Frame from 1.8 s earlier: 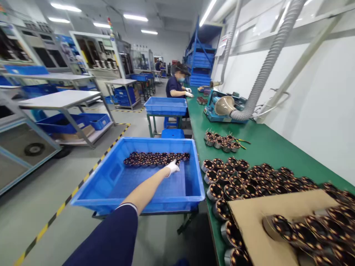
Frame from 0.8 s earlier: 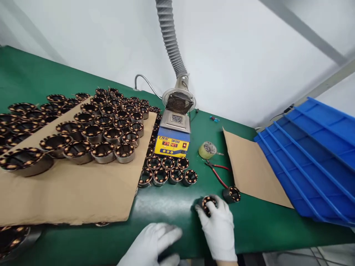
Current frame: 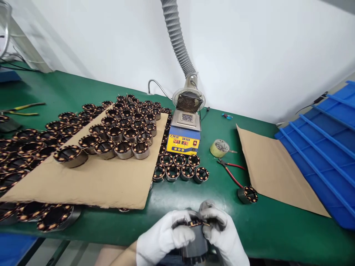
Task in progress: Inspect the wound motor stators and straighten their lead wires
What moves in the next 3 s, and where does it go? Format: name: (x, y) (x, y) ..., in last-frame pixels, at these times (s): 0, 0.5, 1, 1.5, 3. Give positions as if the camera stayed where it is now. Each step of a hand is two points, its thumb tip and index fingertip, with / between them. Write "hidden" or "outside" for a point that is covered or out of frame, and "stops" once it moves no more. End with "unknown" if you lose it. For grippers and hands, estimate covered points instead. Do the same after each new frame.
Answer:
copper-wound motor stator: (193, 238) (170, 234) (180, 220) (183, 222) (154, 245)
left hand: (198, 235)/(202, 233) (178, 246)/(178, 232) (187, 222)/(196, 204) (191, 238)/(196, 204) (175, 194)/(185, 189)
right hand: (200, 231)/(200, 219) (218, 209)/(212, 205) (196, 217)/(188, 210) (201, 213)/(188, 212) unknown

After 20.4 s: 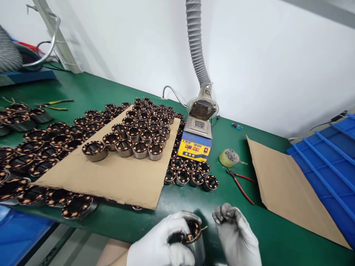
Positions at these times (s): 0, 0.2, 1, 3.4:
copper-wound motor stator: (190, 238) (192, 234) (197, 226) (193, 230)
left hand: (191, 260)/(188, 242) (192, 257)/(193, 234) outside/(204, 209) (191, 199)/(194, 181)
right hand: (236, 215)/(230, 219) (214, 230)/(200, 209) (212, 218)/(195, 215) (180, 231)/(200, 210)

